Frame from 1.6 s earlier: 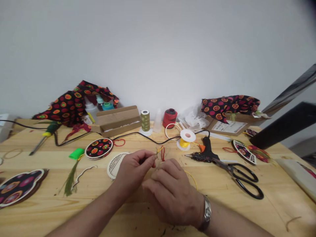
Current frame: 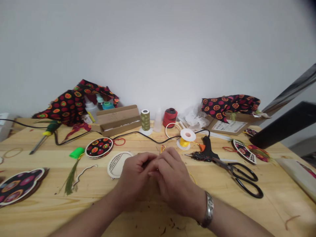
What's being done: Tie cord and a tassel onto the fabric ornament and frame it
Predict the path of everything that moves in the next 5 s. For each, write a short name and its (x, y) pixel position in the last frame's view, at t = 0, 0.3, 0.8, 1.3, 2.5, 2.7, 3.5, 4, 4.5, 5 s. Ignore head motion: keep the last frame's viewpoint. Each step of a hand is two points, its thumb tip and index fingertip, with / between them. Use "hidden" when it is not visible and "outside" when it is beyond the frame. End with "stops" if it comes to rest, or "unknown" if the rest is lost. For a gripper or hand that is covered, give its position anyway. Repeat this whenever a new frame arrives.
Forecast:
green tassel with yellow cord: (160, 152) (158, 153) (160, 150) (159, 152) (159, 153) (159, 154) (158, 152) (154, 147) stops
left hand: (159, 161)/(162, 161) (157, 156)/(158, 162) (157, 156)/(159, 157) (158, 155)/(160, 157) (158, 155)/(159, 163) (159, 156)/(160, 165) (156, 155)/(157, 162) (151, 153)/(154, 153) stops
right hand: (155, 169)/(152, 175) (133, 219)/(140, 217) (159, 164)/(151, 160) (157, 167)/(154, 170) (162, 151)/(158, 148) (162, 152)/(160, 155) (161, 149)/(159, 158) (149, 165)/(148, 172) (155, 163)/(149, 172) (160, 174)/(149, 173)

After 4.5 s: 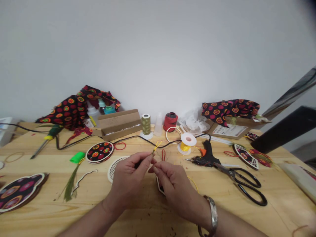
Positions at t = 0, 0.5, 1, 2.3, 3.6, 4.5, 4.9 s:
right hand: (156, 169)/(150, 178) (161, 180)/(150, 179) (159, 184)/(144, 179) (161, 163)/(158, 160) (159, 164)/(155, 167) (158, 167)/(156, 166) (161, 164)/(155, 167)

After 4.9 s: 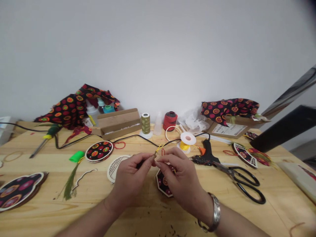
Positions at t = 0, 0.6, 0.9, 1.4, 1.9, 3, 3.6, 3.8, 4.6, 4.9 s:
green tassel with yellow cord: (156, 153) (161, 155) (159, 155) (157, 154) (163, 156) (166, 157) (171, 154) (166, 156) (162, 159) (164, 163)
left hand: (155, 158)/(158, 160) (157, 164)/(163, 161) (155, 161)/(159, 160) (156, 155)/(159, 160) (157, 156)/(165, 163) (165, 165)/(167, 172) (162, 160)/(165, 166) (147, 149)/(149, 144) (163, 161)/(163, 170) (164, 165)/(168, 167)
right hand: (160, 163)/(155, 166) (158, 170)/(156, 176) (157, 173)/(152, 180) (162, 153)/(161, 160) (163, 151)/(166, 160) (168, 146)/(170, 153) (177, 139)/(179, 147) (168, 147)/(171, 154) (167, 154)/(169, 164) (165, 159)/(167, 166)

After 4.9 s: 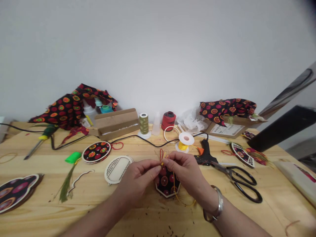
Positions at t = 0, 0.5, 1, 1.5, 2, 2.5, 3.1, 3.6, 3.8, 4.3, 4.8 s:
left hand: (162, 166)/(166, 168) (165, 169)/(168, 163) (163, 168)/(165, 175) (162, 163)/(164, 169) (161, 167)/(166, 168) (161, 170)/(168, 171) (159, 167)/(163, 176) (159, 168)/(162, 175) (159, 168)/(162, 175) (160, 169)/(162, 180) (160, 165)/(163, 171)
right hand: (162, 159)/(164, 167) (161, 163)/(163, 170) (164, 159)/(166, 167) (166, 162)/(162, 163) (166, 165)/(160, 167) (165, 167)/(163, 172) (166, 163)/(163, 168) stops

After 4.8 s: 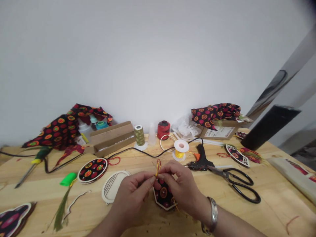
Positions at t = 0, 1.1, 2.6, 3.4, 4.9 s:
left hand: (157, 177)/(161, 182) (157, 178)/(162, 176) (156, 181)/(164, 176) (156, 183)/(161, 179) (157, 182)/(164, 179)

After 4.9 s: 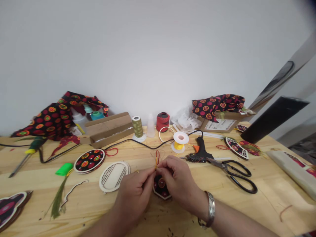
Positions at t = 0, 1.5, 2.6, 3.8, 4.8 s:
left hand: (155, 173)/(162, 170) (157, 173)/(160, 185) (155, 168)/(158, 174) (154, 170)/(159, 173) (154, 170)/(158, 172)
right hand: (161, 169)/(157, 174) (156, 164)/(157, 164) (162, 164)/(160, 168) (160, 166)/(159, 171) (160, 169)/(156, 171)

